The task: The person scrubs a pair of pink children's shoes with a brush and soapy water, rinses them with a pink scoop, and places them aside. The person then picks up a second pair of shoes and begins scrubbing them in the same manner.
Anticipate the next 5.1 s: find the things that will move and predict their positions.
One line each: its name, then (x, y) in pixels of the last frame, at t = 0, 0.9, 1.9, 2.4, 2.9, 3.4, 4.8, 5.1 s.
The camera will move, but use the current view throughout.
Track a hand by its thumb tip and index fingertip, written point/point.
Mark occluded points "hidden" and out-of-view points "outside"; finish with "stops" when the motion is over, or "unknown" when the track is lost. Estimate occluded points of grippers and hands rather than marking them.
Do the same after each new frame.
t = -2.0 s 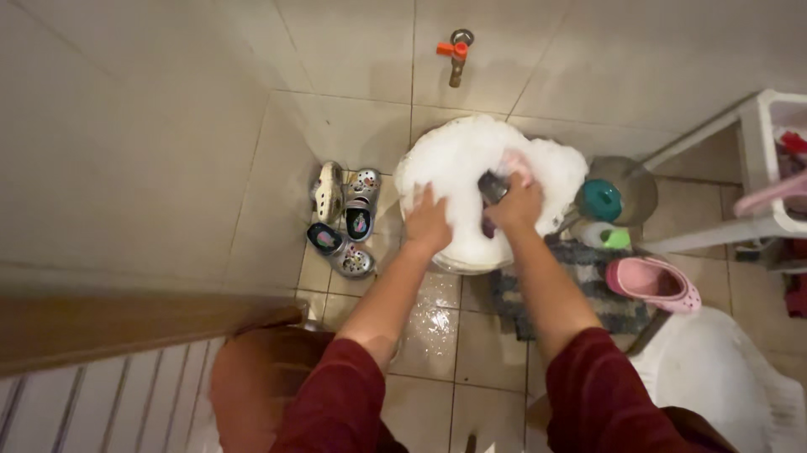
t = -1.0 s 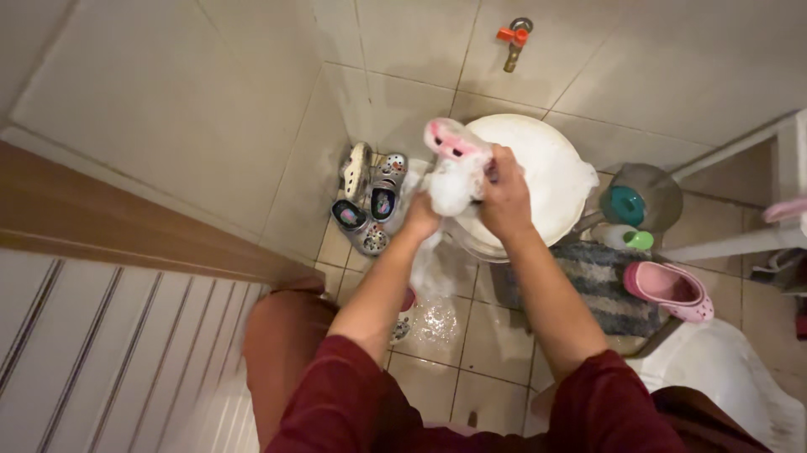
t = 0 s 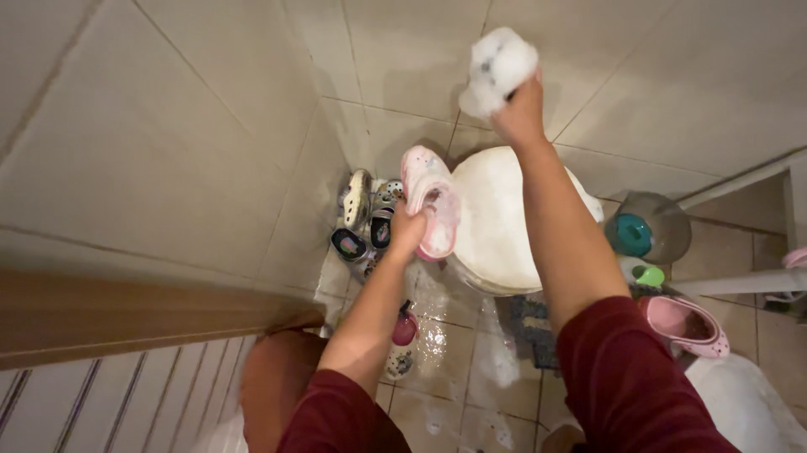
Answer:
pink children's clog: (430, 201) (414, 207) (485, 202) (424, 191) (420, 196) (489, 255) (494, 238) (411, 245)
black scrub brush: (502, 73) (467, 179) (523, 183) (525, 99) (533, 69) (544, 281) (511, 262) (433, 263)
pink water scoop: (796, 258) (796, 258) (796, 258) (796, 258) (796, 258) (796, 258) (756, 234) (553, 189)
left hand: (429, 209)/(416, 203) (417, 213)/(396, 213) (473, 205)/(467, 199) (420, 209)/(410, 197) (415, 215)/(412, 206) (490, 258)/(486, 267) (510, 250)/(500, 243) (430, 251)/(419, 244)
right hand: (478, 89)/(490, 61) (472, 152)/(462, 165) (515, 189)/(516, 189) (498, 114)/(529, 87) (497, 89)/(545, 61) (555, 266)/(556, 269) (648, 245)/(635, 247) (534, 226)/(549, 222)

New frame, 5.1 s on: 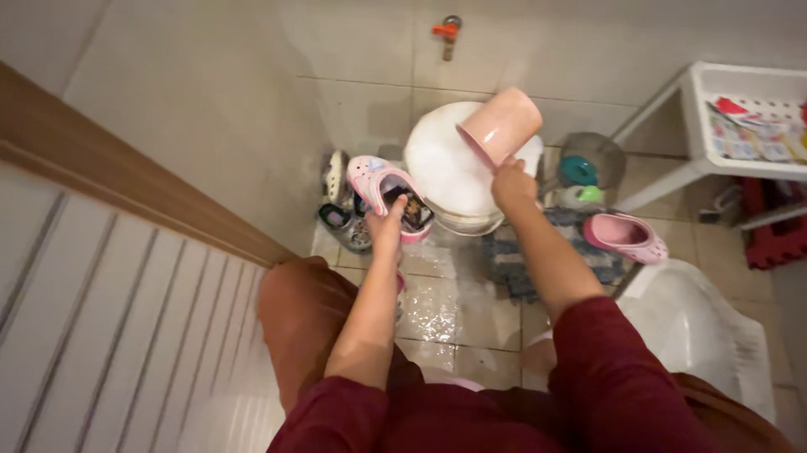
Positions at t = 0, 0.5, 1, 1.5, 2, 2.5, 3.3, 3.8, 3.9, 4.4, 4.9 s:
pink children's clog: (386, 195) (342, 194) (332, 189) (351, 196) (373, 196) (359, 160) (376, 162) (374, 177) (381, 180) (390, 210) (368, 196)
black scrub brush: (407, 209) (367, 201) (356, 196) (374, 205) (393, 209) (392, 204) (391, 197) (392, 201) (400, 199) (400, 212) (401, 224)
pink water scoop: (501, 128) (453, 147) (415, 96) (479, 122) (448, 153) (431, 97) (478, 149) (449, 136) (447, 125) (427, 112) (405, 124)
left hand: (403, 197)/(393, 195) (359, 192)/(346, 192) (348, 185)/(337, 189) (370, 199)/(357, 204) (387, 199)/(380, 200) (375, 182)/(358, 178) (389, 193)/(367, 173) (388, 194)/(367, 183) (392, 191)/(374, 189) (386, 186)/(380, 194) (386, 201)/(366, 203)
right hand: (495, 172)/(508, 167) (463, 182)/(459, 187) (398, 160)/(408, 152) (493, 178)/(500, 169) (458, 196)/(454, 200) (411, 160)/(417, 154) (494, 198)/(499, 192) (454, 193)/(459, 193) (441, 187)/(450, 188) (410, 175)/(413, 172) (412, 184)/(421, 182)

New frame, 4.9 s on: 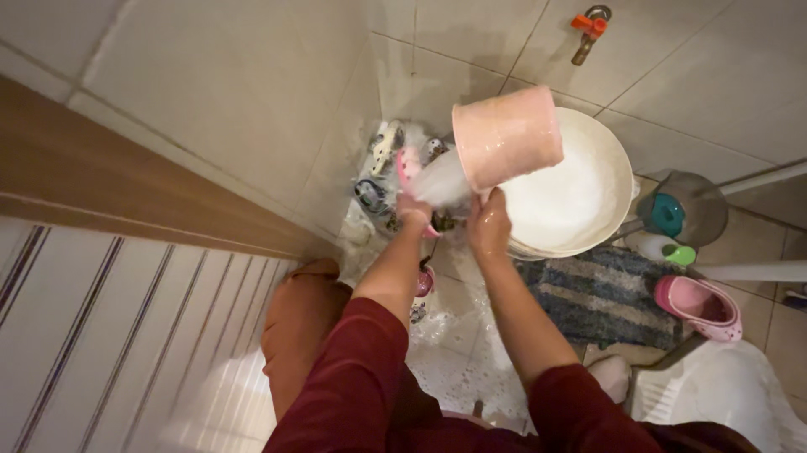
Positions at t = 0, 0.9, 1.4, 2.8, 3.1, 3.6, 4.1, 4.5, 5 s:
pink children's clog: (414, 180) (448, 168) (440, 186) (427, 180) (429, 168) (422, 203) (396, 204) (458, 134) (584, 152)
black scrub brush: (443, 220) hidden hidden (437, 197) (444, 193) (432, 202) (422, 210) (478, 204) (582, 192)
pink water scoop: (507, 138) (552, 159) (547, 113) (541, 181) (553, 147) (526, 130) (472, 146) (667, 168) outside
left hand: (433, 192)/(409, 187) (430, 199)/(422, 164) (426, 212)/(419, 178) (430, 191)/(428, 183) (441, 184)/(423, 170) (428, 180)/(422, 183) (410, 199)/(399, 202) (458, 175)/(431, 141) (586, 184)/(568, 150)
right hand: (477, 194)/(487, 192) (516, 208)/(523, 213) (477, 174)/(490, 168) (519, 217)/(523, 219) (505, 202)/(510, 205) (472, 187)/(474, 187) (474, 204)/(475, 185) (553, 200)/(556, 202) outside

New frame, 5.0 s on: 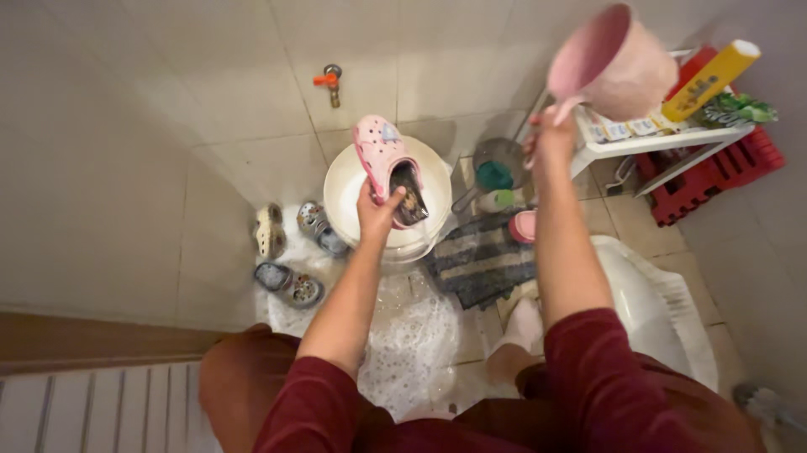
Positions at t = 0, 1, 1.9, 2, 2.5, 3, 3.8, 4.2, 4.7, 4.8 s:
pink children's clog: (388, 167) (366, 246) (374, 254) (371, 254) (382, 264) (337, 257) (354, 261) (370, 274) (377, 280) (385, 294)
black scrub brush: (407, 195) (386, 264) (381, 292) (376, 299) (398, 281) (419, 263) (374, 286) (379, 269) (385, 279) (404, 260)
pink water scoop: (612, 65) (572, 205) stops
left hand: (403, 189)/(379, 171) (360, 255)/(351, 254) (355, 262)/(370, 253) (351, 264)/(371, 255) (367, 277)/(376, 263) (309, 285)/(338, 259) (356, 279)/(348, 263) (368, 288)/(372, 275) (373, 294)/(375, 280) (378, 299)/(380, 283)
right hand: (550, 109)/(546, 113) (394, 276)/(402, 249) (384, 299)/(386, 289) (382, 300)/(384, 292) (388, 278)/(393, 272) (434, 254)/(421, 262) (374, 298)/(380, 264) (382, 284)/(385, 250) (392, 288)/(396, 253) (402, 270)/(405, 243)

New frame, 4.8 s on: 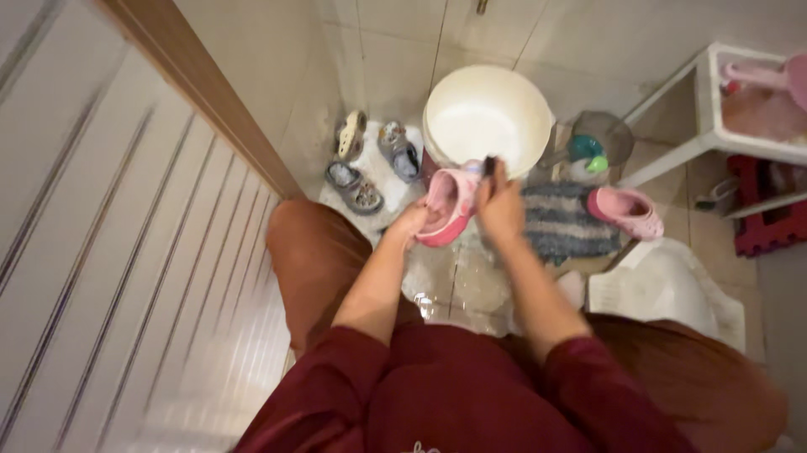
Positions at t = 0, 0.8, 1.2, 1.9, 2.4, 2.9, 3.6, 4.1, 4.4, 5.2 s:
pink children's clog: (450, 204) (452, 166) (413, 146) (450, 163) (409, 164) (437, 170) (419, 161) (418, 171) (426, 161) (424, 172)
black scrub brush: (488, 172) (509, 193) (476, 175) (487, 178) (460, 195) (480, 184) (485, 191) (481, 186) (491, 185) (470, 196)
left hand: (443, 204)/(448, 194) (434, 181)/(432, 154) (438, 164)/(427, 143) (453, 182)/(450, 167) (424, 170)/(434, 165) (438, 180)/(448, 177) (431, 171)/(432, 166) (428, 171)/(438, 171) (440, 169)/(449, 171) (429, 174)/(443, 173)
right hand: (483, 180)/(496, 157) (489, 183)/(492, 180) (478, 178)/(486, 173) (489, 173)/(490, 167) (466, 194)/(472, 180) (480, 183)/(484, 179) (494, 177)/(499, 175) (479, 180)/(491, 175) (492, 176)/(509, 172) (474, 188)/(498, 176)

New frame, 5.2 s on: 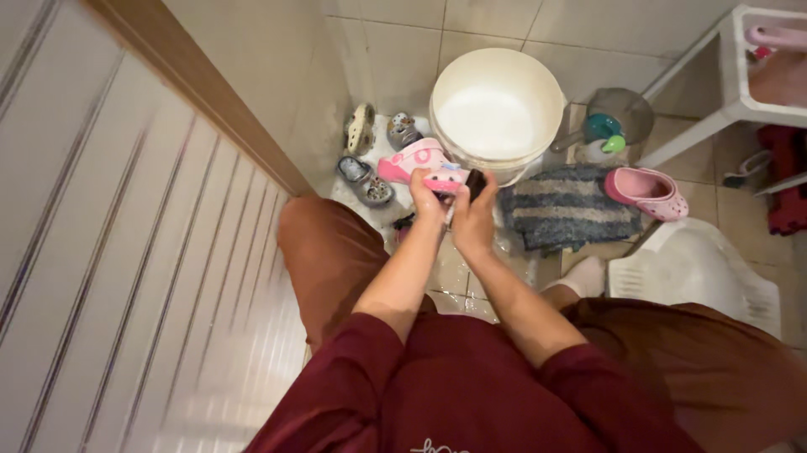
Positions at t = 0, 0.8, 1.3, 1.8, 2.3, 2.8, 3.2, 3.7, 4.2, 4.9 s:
pink children's clog: (422, 167) (431, 145) (456, 154) (447, 163) (464, 159) (447, 149) (455, 142) (443, 149) (465, 170) (473, 187)
black scrub brush: (470, 189) (466, 184) (495, 151) (458, 187) (462, 190) (475, 173) (478, 178) (465, 191) (471, 195) (543, 164)
left hand: (428, 169)/(442, 168) (415, 151)/(428, 147) (445, 168)/(436, 156) (442, 177)/(439, 165) (452, 176)/(434, 156) (450, 173)/(422, 155) (455, 170)/(427, 149) (440, 168)/(426, 156) (444, 181)/(453, 178) (445, 183)/(455, 191)
right hand: (473, 181)/(497, 167) (460, 187)/(482, 164) (489, 157)/(498, 146) (451, 189)/(471, 164) (454, 193)/(473, 167) (466, 176)/(488, 151) (472, 180)/(494, 155) (464, 192)/(482, 169) (469, 201)/(486, 176) (552, 157)/(549, 147)

